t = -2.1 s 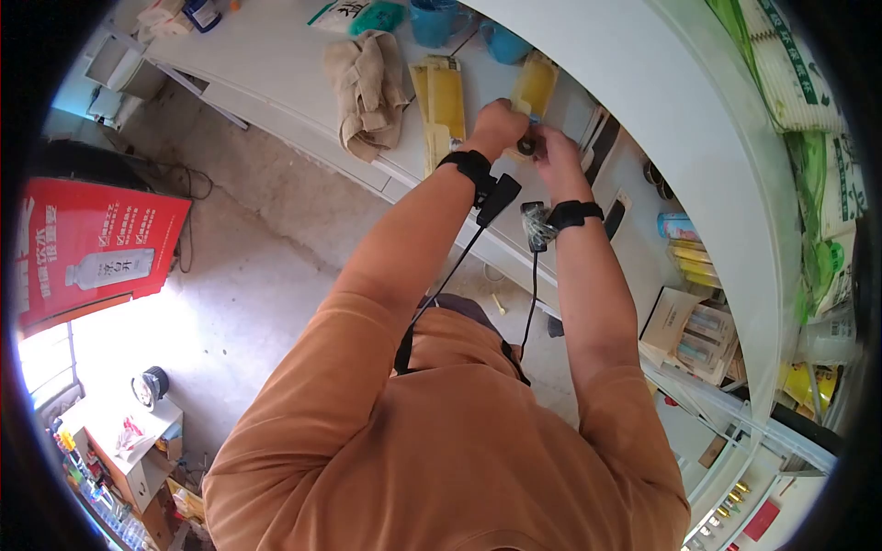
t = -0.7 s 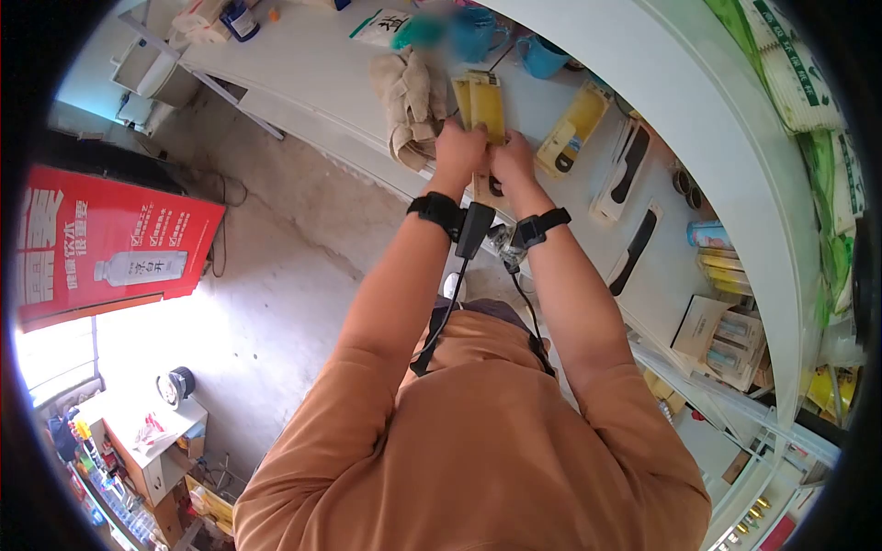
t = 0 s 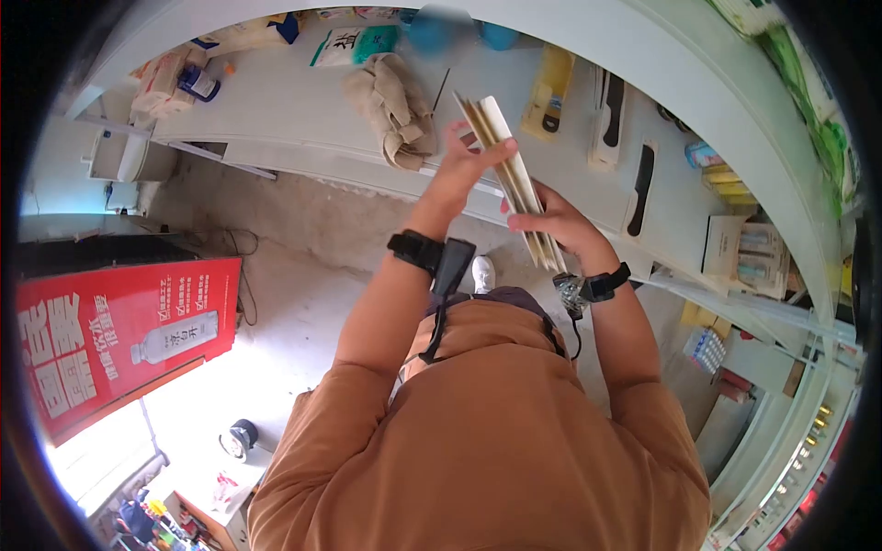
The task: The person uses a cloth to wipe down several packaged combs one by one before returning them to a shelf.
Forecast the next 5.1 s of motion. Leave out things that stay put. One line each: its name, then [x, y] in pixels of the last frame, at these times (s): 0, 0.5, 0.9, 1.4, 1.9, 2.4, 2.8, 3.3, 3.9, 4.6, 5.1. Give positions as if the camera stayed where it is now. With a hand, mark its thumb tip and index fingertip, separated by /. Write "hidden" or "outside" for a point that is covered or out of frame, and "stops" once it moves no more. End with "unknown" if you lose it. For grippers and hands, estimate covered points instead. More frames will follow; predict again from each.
stack of yellow packaged combs: [513, 182] [516, 216] [510, 215] [521, 205] [522, 192] [523, 173] [521, 171] [565, 113] [552, 94] [553, 91] [506, 82]
left hand: [506, 148]/[469, 119] [529, 167]/[496, 121] [518, 158]/[506, 130] [535, 150]/[508, 113] [540, 146]/[502, 108] [510, 111]/[503, 119] [511, 113]/[514, 119] [555, 111]/[535, 91] [542, 101]/[539, 83] [539, 106]/[533, 86] [525, 100]/[512, 85]
right hand: [508, 216]/[505, 183] [528, 230]/[522, 210] [543, 218]/[533, 208] [525, 215]/[534, 197] [518, 234]/[539, 196] [565, 235]/[570, 208] [559, 238]/[558, 209] [579, 133]/[567, 129] [560, 98]/[555, 105] [557, 99]/[561, 96] [599, 128]/[589, 123]

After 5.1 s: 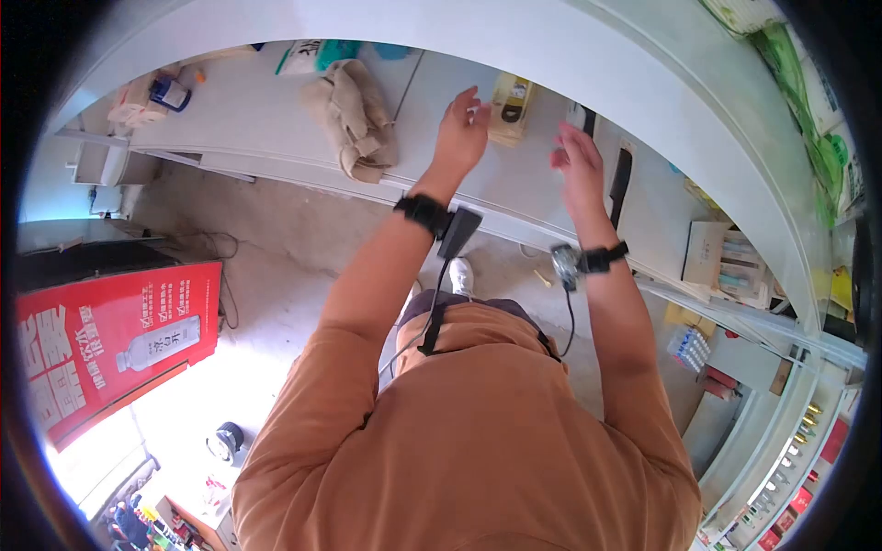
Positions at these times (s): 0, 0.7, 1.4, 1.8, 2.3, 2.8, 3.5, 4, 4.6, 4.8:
stack of yellow packaged combs: [513, 101] [513, 101] [513, 101] [472, 86] [478, 94] [467, 89] [473, 96] [478, 89] stops
beige cloth: [353, 117] [359, 162] [453, 263] [565, 301] [603, 328] [597, 316] [596, 308] [600, 320] [535, 287] [485, 292]
left hand: [487, 107]/[475, 90] [348, 168]/[353, 159] [432, 306]/[440, 242] [453, 100]/[422, 85] [483, 107]/[457, 90] [470, 111]/[474, 79] [488, 111]/[475, 84] [525, 126]/[524, 93] [512, 289]/[538, 278] [471, 317]/[494, 272]
right hand: [567, 135]/[558, 129] [546, 215]/[535, 213] [442, 280]/[436, 247] [565, 316]/[561, 280] [595, 340]/[597, 310] [590, 326]/[595, 299] [590, 319]/[592, 292] [587, 331]/[595, 304] [531, 309]/[535, 264] [479, 310]/[505, 253]

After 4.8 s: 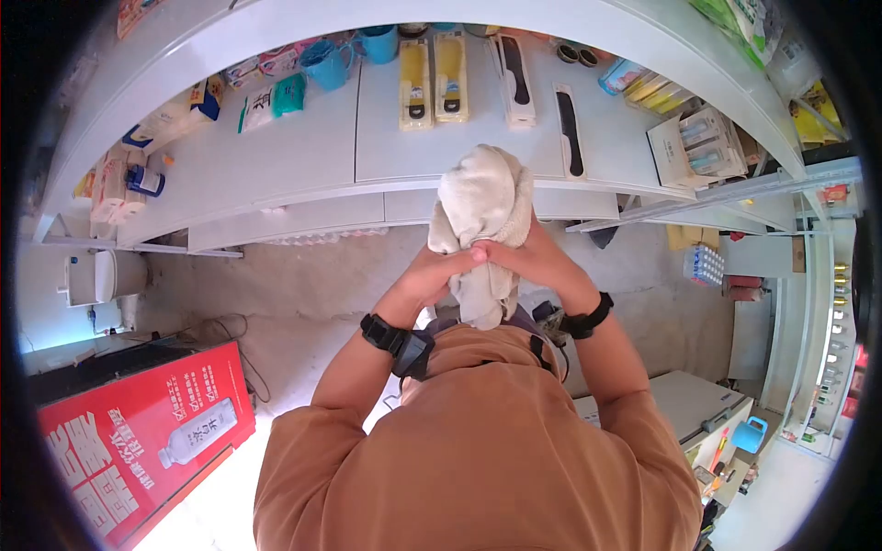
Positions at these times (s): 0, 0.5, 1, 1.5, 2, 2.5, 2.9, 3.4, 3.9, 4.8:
beige cloth: [482, 227] [351, 298] [412, 300] [508, 227] [573, 181] [555, 190] [586, 208] [602, 210] [613, 218] [528, 218]
black packaged comb: [515, 77] [516, 80] [519, 79] [534, 193] [607, 212] [603, 215] [629, 207] [631, 228] [602, 256] [575, 231]
left hand: [479, 250]/[484, 213] [367, 324]/[354, 287] [428, 320]/[405, 294] [487, 211]/[482, 191] [526, 196]/[562, 182] [546, 219]/[543, 200] [587, 223]/[569, 192] [590, 255]/[584, 220] [614, 268]/[591, 218] [523, 244]/[517, 211]
right hand: [483, 242]/[487, 192] [517, 88]/[542, 87] [521, 89]/[535, 82] [590, 223]/[573, 211] [641, 242]/[631, 232] [631, 242]/[625, 232] [645, 252]/[653, 228] [647, 253]/[659, 220] [620, 273]/[625, 241] [597, 259]/[593, 216]

